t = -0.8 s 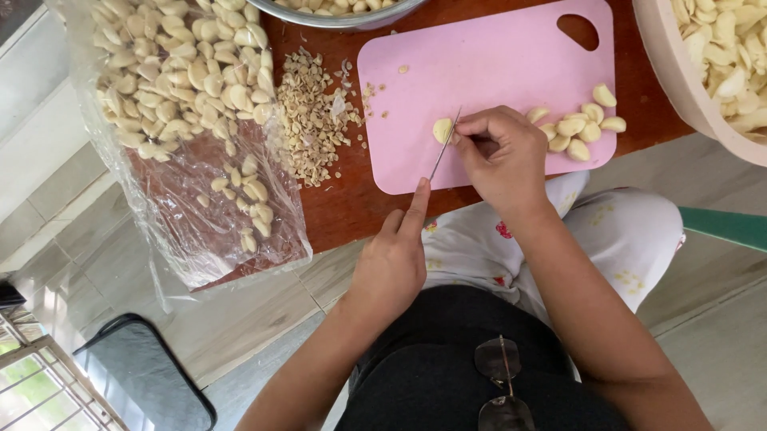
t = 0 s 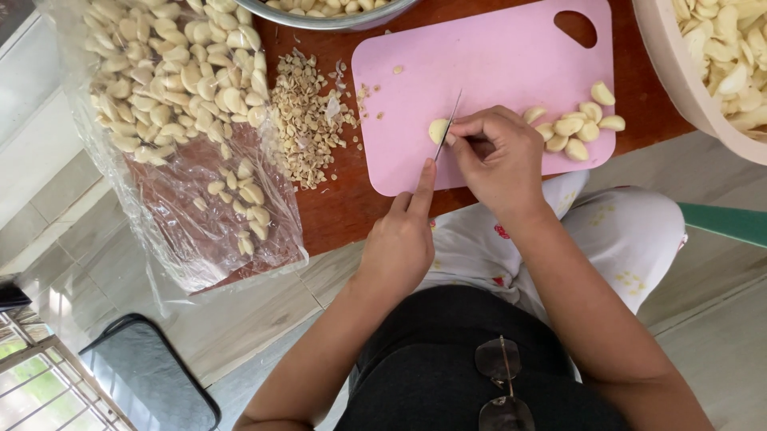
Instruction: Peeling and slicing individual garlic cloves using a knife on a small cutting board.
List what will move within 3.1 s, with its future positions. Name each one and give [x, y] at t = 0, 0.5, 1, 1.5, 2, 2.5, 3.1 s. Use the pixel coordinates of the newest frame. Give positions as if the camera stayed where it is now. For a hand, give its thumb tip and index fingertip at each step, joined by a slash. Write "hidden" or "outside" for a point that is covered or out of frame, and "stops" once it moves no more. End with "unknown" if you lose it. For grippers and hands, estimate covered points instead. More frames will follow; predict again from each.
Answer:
small knife: [441, 146] [436, 155] [405, 147] [399, 140] [386, 97] [420, 154] [420, 144]
peeled garlic clove: [439, 131] [438, 132] [428, 73] [416, 55] [423, 62] [465, 116] [463, 112]
garlic slice: hidden hidden [446, 76] [460, 109] hidden hidden hidden
left hand: [420, 221]/[430, 163] [411, 229]/[423, 175] [393, 215]/[386, 163] [391, 201]/[379, 151] [364, 137]/[371, 103] [389, 196]/[397, 159] [389, 189]/[397, 153]
right hand: [454, 134]/[453, 127] [452, 139]/[446, 126] [456, 81]/[453, 60] [470, 107]/[458, 96] unknown

